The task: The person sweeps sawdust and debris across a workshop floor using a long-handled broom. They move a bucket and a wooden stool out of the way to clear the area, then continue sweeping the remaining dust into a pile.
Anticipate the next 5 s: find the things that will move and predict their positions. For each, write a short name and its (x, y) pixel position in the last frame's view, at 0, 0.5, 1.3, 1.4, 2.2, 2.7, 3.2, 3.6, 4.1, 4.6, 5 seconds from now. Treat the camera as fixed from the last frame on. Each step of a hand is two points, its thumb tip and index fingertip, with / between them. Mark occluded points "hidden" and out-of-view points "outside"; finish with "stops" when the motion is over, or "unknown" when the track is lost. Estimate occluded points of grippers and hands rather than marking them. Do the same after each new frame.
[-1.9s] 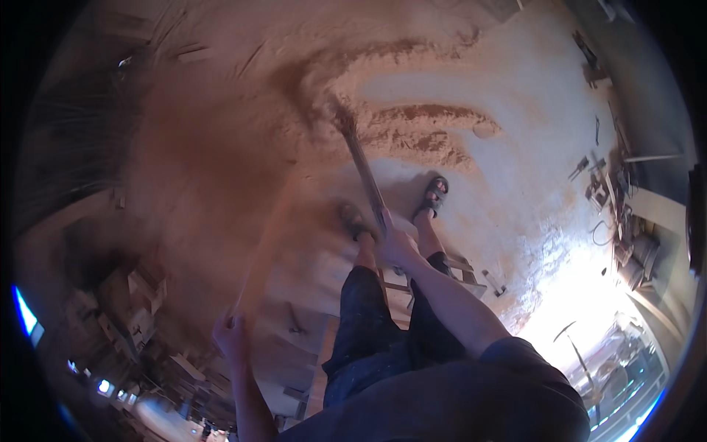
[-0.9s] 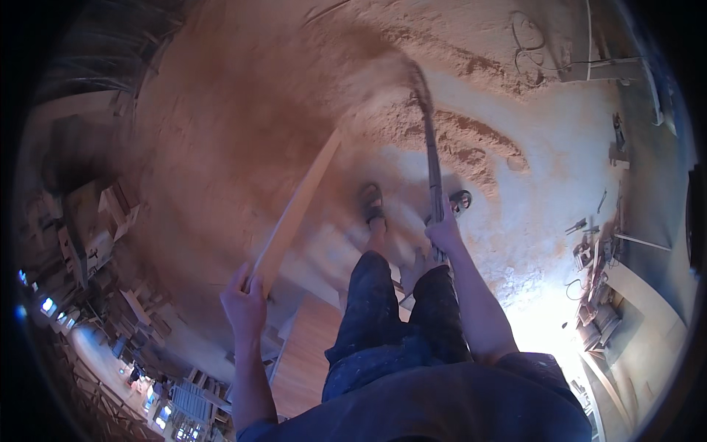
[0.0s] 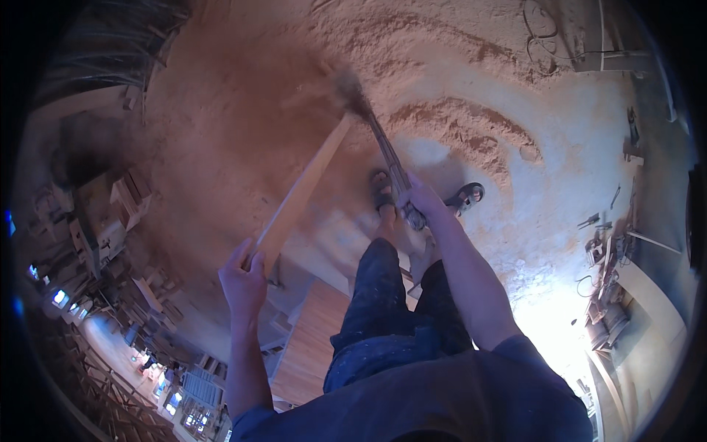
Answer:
twig broom with bundled handle: (383, 144) (414, 149) (417, 151) (428, 154) (563, 231) (430, 118) (422, 113) (431, 103) (397, 95) (371, 102) (370, 100)
long thin wooden slat: (300, 193) (299, 198) (295, 192) (288, 199) (523, 247) (529, 238) stops
round sanding disc: (530, 152) (530, 152) (530, 152) (530, 152) (530, 152) (530, 152) (530, 152) (521, 155) (485, 132) (433, 105) (407, 111)
round sanding disc: hidden hidden hidden hidden (444, 88) (444, 88) (444, 88) (444, 88) (444, 88) (431, 107) (405, 112)
left hand: (260, 254)/(248, 241) (255, 260)/(246, 246) (249, 256)/(246, 242) (238, 276)/(237, 264) (518, 280)/(508, 267) (453, 178)/(444, 172) (442, 152)/(433, 147) (449, 142)/(440, 137) (435, 131)/(424, 128) (420, 132)/(410, 131) (417, 129)/(406, 127)
right hand: (401, 206)/(404, 172) (403, 226)/(423, 189) (421, 224)/(435, 190) (420, 243)/(438, 208) (519, 312)/(541, 291) (491, 189)/(486, 186) (493, 155)/(497, 149) (519, 157)/(521, 160) (438, 97)/(442, 93) (432, 119)/(437, 114) (409, 130)/(407, 126)

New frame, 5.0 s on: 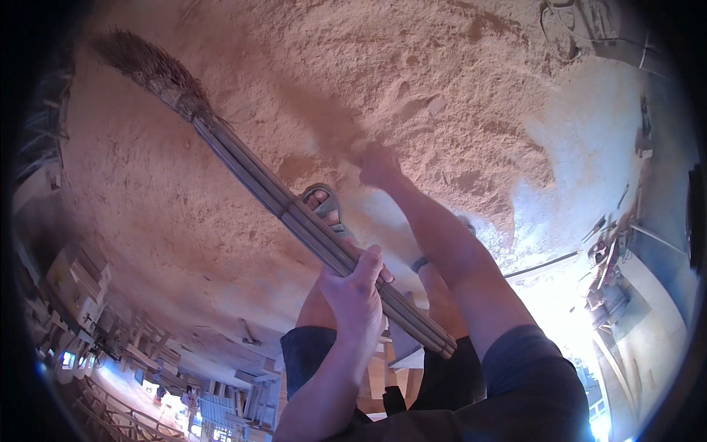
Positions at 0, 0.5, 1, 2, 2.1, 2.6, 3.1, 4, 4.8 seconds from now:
twig broom with bundled handle: (271, 193) (216, 244) (209, 246) (283, 217) (287, 221) (296, 227) hidden hidden hidden
round sanding disc: (360, 155) (348, 163) (259, 163) (403, 214) (412, 212) (504, 265) hidden hidden hidden
round sanding disc: (358, 152) (352, 159) (265, 157) (401, 210) (410, 208) (496, 261) hidden hidden hidden
short flat pale strip: hidden (364, 154) (261, 138) (393, 188) (403, 186) (481, 174) hidden hidden hidden
left hand: (377, 249)/(355, 239) (317, 255)/(315, 258) (303, 265)/(296, 265) (371, 267)/(365, 270) (375, 270)/(366, 271) (389, 316)/(372, 295) outside unknown
right hand: (370, 170)/(366, 160) (371, 164)/(375, 159) (292, 158)/(294, 152) (402, 208)/(404, 200) (408, 204)/(415, 194) (486, 252)/(477, 231) (683, 195)/(659, 145) unknown

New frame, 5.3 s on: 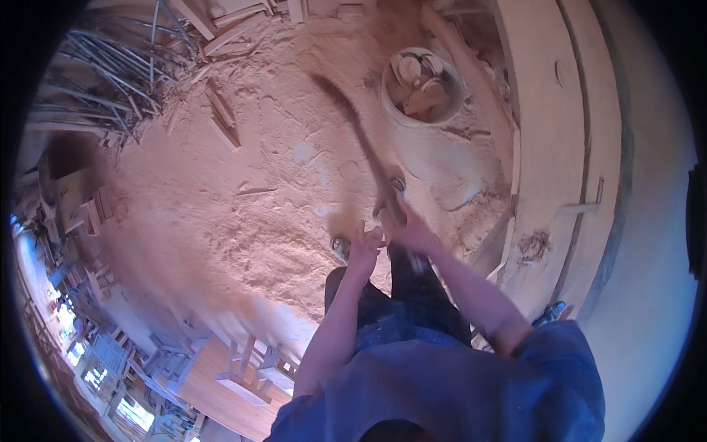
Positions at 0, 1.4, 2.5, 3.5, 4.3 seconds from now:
twig broom with bundled handle: (376, 168) (475, 241) (494, 184) (440, 214) (420, 252)
left hand: (378, 229)/(363, 223) (367, 330)/(362, 320) (366, 325)/(360, 317) (371, 323)/(365, 316) (363, 276)/(358, 269)
right hand: (395, 229)/(400, 192) (450, 255)/(467, 249) (473, 205)/(492, 193) (431, 273)/(440, 246) (415, 325)/(426, 299)

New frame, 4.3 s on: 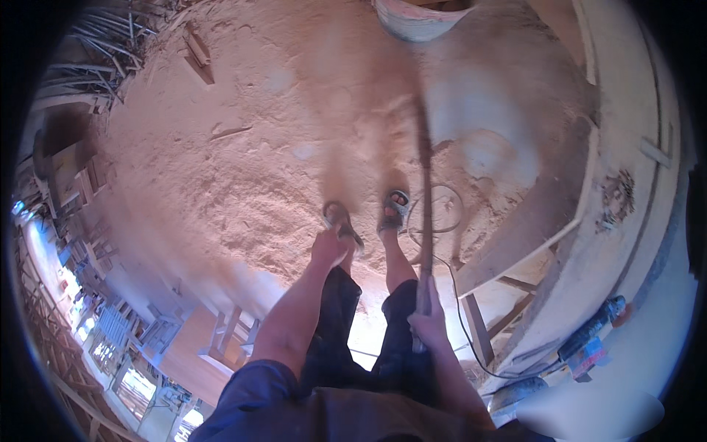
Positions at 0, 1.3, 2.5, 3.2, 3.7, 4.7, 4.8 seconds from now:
twig broom with bundled handle: (426, 204) (456, 172) (495, 107) (421, 150) (460, 236) (438, 265) (420, 261)
left hand: (345, 240)/(339, 230) (344, 115)/(333, 112) (349, 53)/(332, 42) (313, 324)/(302, 303) (294, 317)/(288, 295) (307, 314)/(302, 293) (308, 316)/(302, 295)
right hand: (414, 317)/(433, 278) (410, 260)/(438, 243) (460, 162)/(484, 132) (410, 245)/(423, 203) (409, 296)/(439, 276) (398, 276)/(429, 270) (365, 302)/(395, 288)

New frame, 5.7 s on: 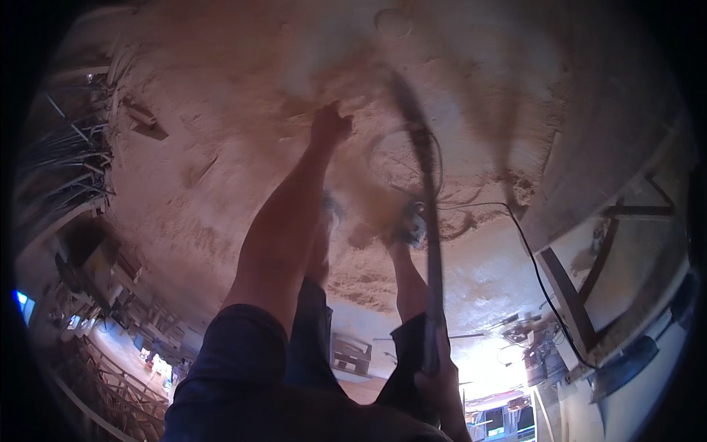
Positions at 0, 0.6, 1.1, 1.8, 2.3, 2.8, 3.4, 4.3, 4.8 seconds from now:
twig broom with bundled handle: (431, 221) (466, 136) (515, 153) (422, 189) (473, 204) (501, 188) (518, 160) (413, 172) (461, 97)
small pale scrap: (340, 117) (355, 97) (379, 51) outside hidden hidden hidden hidden hidden
dust-covered round disc: (391, 24) (391, 24) (386, 51) outside hidden hidden hidden hidden hidden
left hand: (350, 117)/(337, 102) (355, 100)/(348, 103) (379, 55)/(376, 42) outside (250, 208)/(229, 183) (286, 332)/(269, 302) (289, 323)/(277, 295) (300, 324)/(287, 296) (305, 325)/(293, 298)
right hand: (425, 373)/(442, 330) (440, 274)/(461, 231) (452, 291)/(488, 261) (378, 342)/(411, 299) (415, 252)/(460, 233) (476, 176)/(496, 177) (488, 147)/(517, 160) (378, 289)/(403, 250) (425, 183)/(451, 143)

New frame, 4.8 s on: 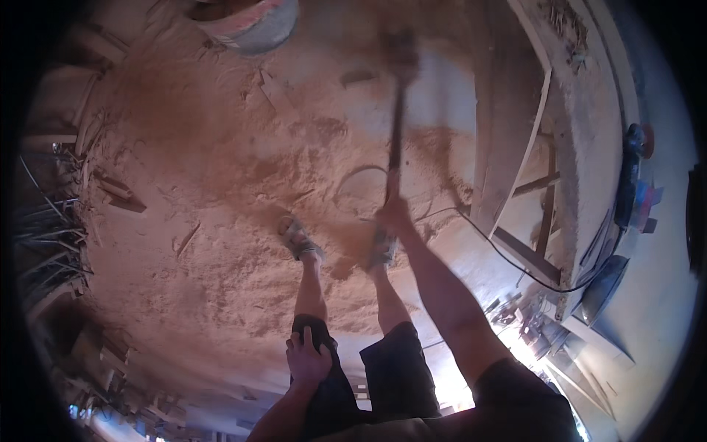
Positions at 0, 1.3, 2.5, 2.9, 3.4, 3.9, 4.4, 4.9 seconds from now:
twig broom with bundled handle: (395, 138) (411, 141) (306, 217) (318, 154) (293, 222) (289, 289) (303, 245) (257, 284)
left hand: (323, 349)/(306, 330) (310, 344)/(293, 324) (317, 344)/(300, 327) (316, 345)/(298, 330) (313, 343)/(294, 327) (324, 347)/(305, 333) (338, 351)/(318, 339) (309, 347)/(290, 336)
right hand: (384, 210)/(395, 175) (406, 216)/(419, 175) (335, 298)/(330, 266) (353, 243)/(353, 193) (352, 317)/(339, 269) (339, 354)/(326, 312) (339, 313)/(332, 272) (325, 362)/(307, 311)

